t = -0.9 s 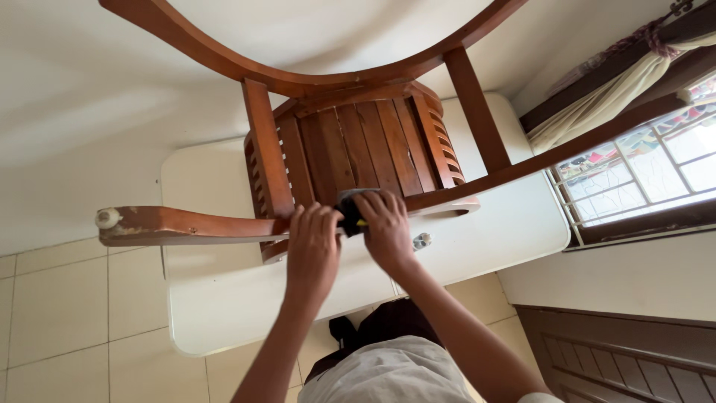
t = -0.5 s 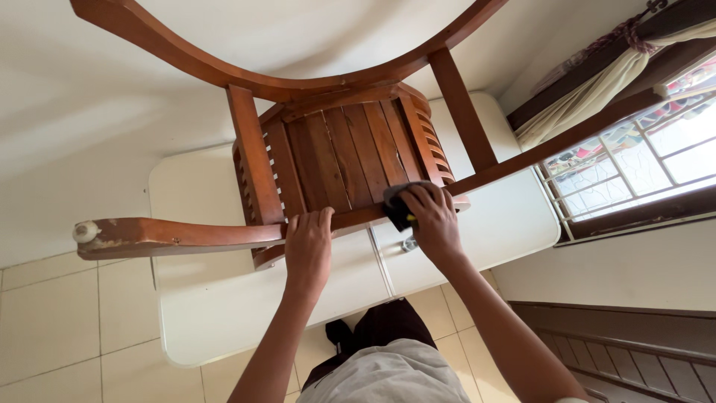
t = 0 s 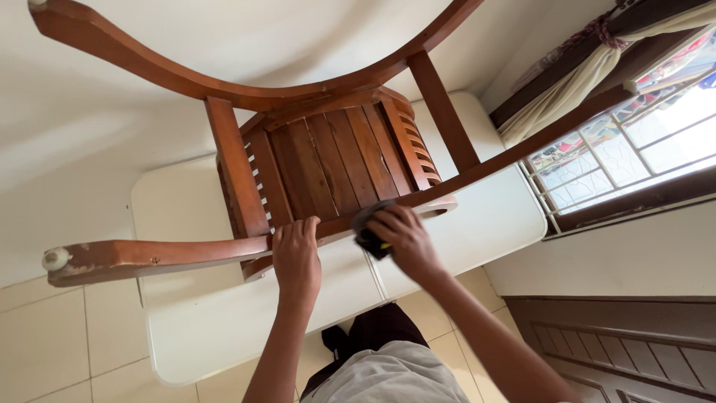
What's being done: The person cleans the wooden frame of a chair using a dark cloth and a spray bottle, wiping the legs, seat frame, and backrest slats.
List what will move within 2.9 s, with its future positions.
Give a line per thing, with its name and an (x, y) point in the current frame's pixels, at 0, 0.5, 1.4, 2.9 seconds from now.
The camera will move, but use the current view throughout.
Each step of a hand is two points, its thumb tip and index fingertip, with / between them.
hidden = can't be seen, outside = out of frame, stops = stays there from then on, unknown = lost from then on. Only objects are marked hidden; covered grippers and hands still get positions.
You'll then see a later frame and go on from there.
dark cleaning cloth: (373, 231) (364, 219) (355, 199) (466, 155)
left hand: (308, 238)/(314, 220) (313, 236)/(315, 222) (358, 218)/(340, 194) (468, 173)/(451, 152)
right hand: (390, 237)/(370, 222) (382, 227)/(368, 206) (477, 207)/(468, 193) (498, 158)/(494, 143)

